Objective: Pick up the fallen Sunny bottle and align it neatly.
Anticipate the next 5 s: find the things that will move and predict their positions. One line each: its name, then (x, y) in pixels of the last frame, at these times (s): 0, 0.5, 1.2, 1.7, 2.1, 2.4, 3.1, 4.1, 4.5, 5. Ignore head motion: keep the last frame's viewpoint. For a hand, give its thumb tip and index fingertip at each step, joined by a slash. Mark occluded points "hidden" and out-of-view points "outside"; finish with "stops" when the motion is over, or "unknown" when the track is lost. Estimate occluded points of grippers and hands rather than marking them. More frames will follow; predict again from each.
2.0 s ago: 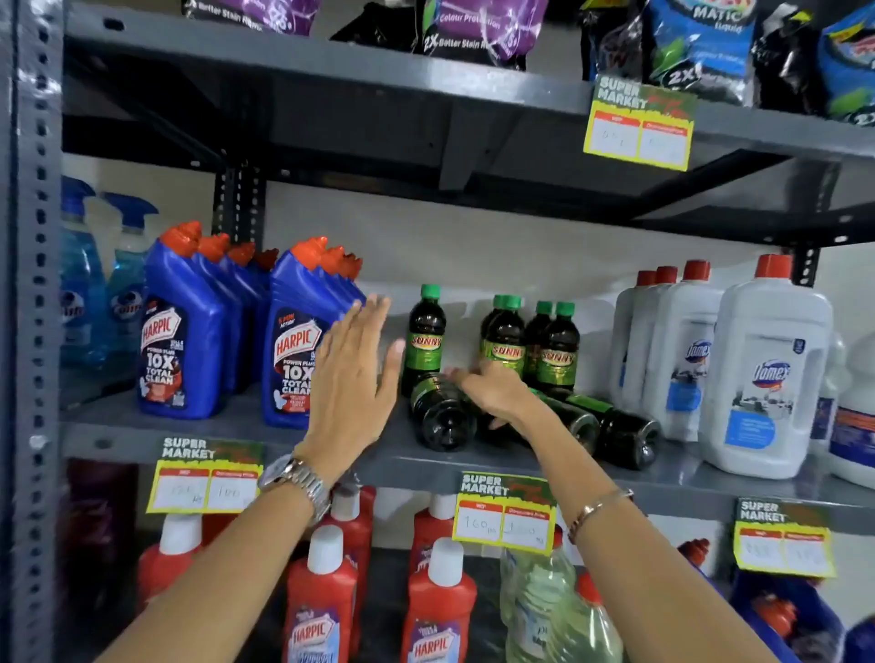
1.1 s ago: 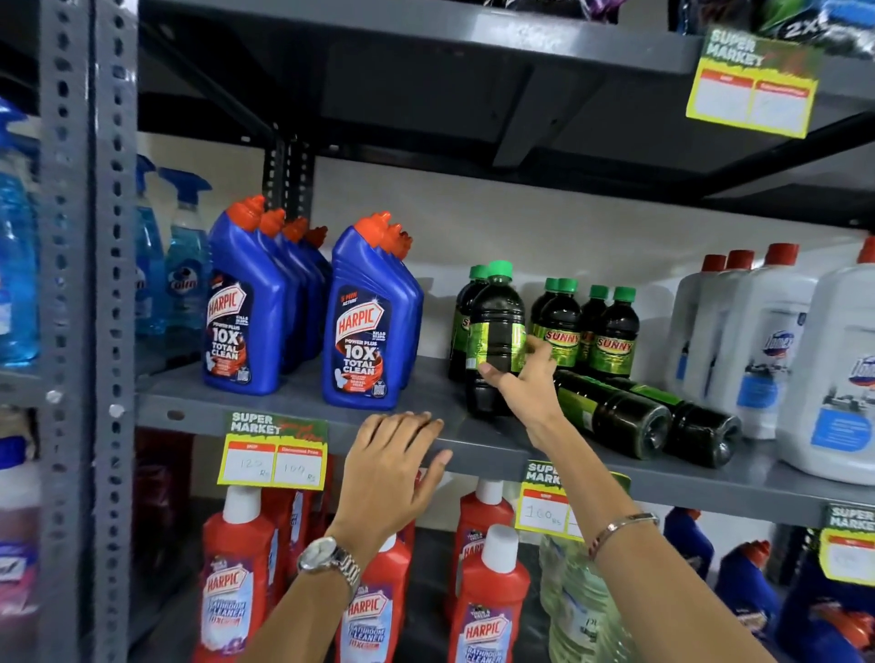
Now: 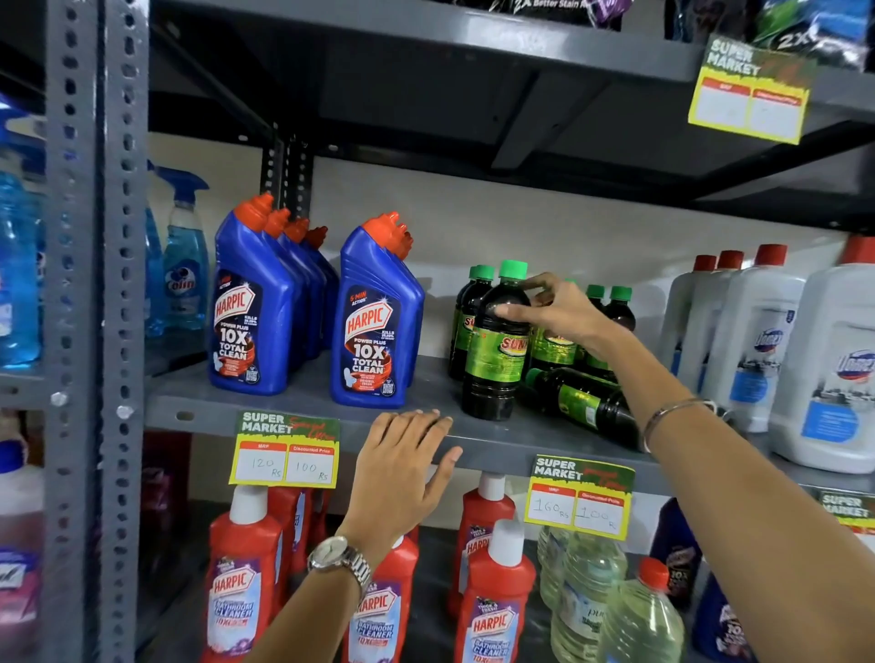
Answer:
dark Sunny bottle with green cap: (585, 402) (585, 402) (600, 410) (615, 358) (607, 360) stops
dark Sunny bottle with green cap: (701, 417) (701, 417) (701, 417) (701, 417) (701, 417) (701, 417) (701, 417) (697, 421) (715, 372) (723, 378)
left hand: (455, 441)/(442, 425) (453, 447)/(442, 424) (578, 457)/(565, 430) (579, 460)/(563, 442) (581, 459)/(565, 442) (578, 462)/(565, 443) (581, 463)/(564, 444) (643, 474)/(634, 447) stops
right hand: (498, 308)/(520, 283) (499, 315)/(508, 291) (549, 394)/(574, 374) (602, 338)/(633, 322) (619, 310)/(650, 281) (590, 318)/(618, 293) (606, 316)/(619, 294) (630, 404)/(628, 383) (668, 368)/(713, 336) (726, 331)/(728, 303)

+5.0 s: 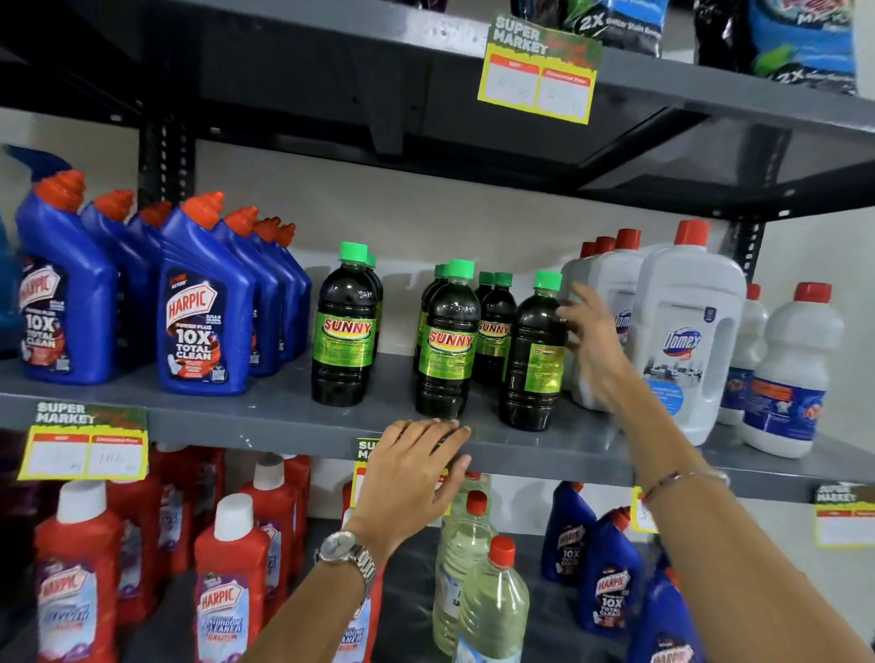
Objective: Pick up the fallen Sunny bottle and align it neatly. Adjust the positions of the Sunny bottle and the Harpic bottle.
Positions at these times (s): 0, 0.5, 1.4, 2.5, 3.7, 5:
left hand: (466, 455)/(464, 430) (466, 456)/(464, 431) (444, 382)/(420, 335) (445, 409)/(412, 356) (357, 395)/(319, 339) (356, 397)/(318, 339)
right hand: (553, 311)/(569, 285) (543, 312)/(551, 285) (518, 378)/(551, 339) (502, 408)/(522, 371) (406, 391)/(459, 365) (407, 397)/(451, 368)

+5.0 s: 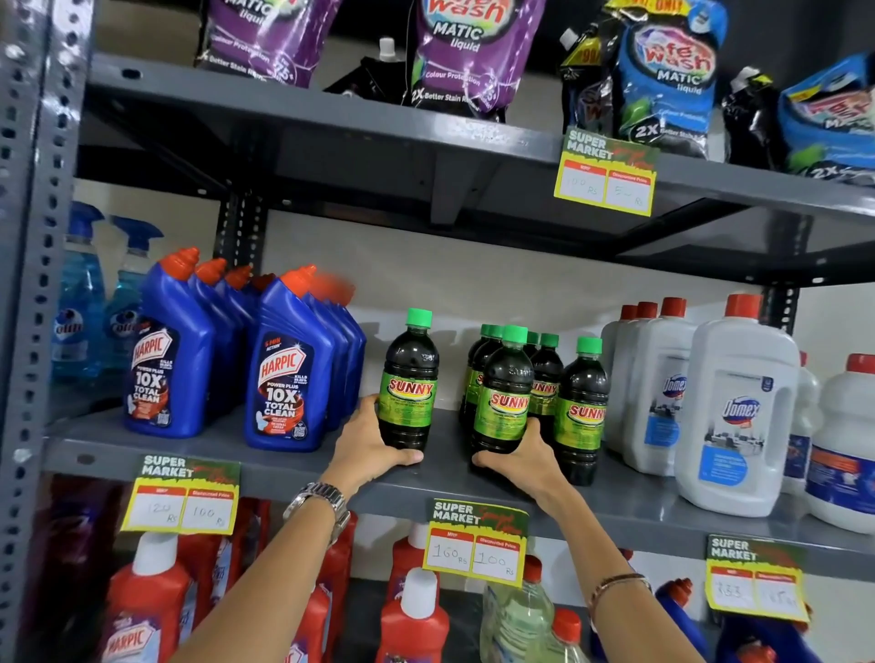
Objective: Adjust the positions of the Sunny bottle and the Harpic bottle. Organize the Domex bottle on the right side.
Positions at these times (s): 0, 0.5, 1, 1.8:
left hand: (425, 456)/(385, 397) (218, 367)/(163, 323) (199, 416)/(135, 353) (655, 424)/(633, 372)
right hand: (473, 457)/(510, 428) (375, 429)/(398, 391) (270, 427)/(321, 399) (767, 463)/(805, 454)

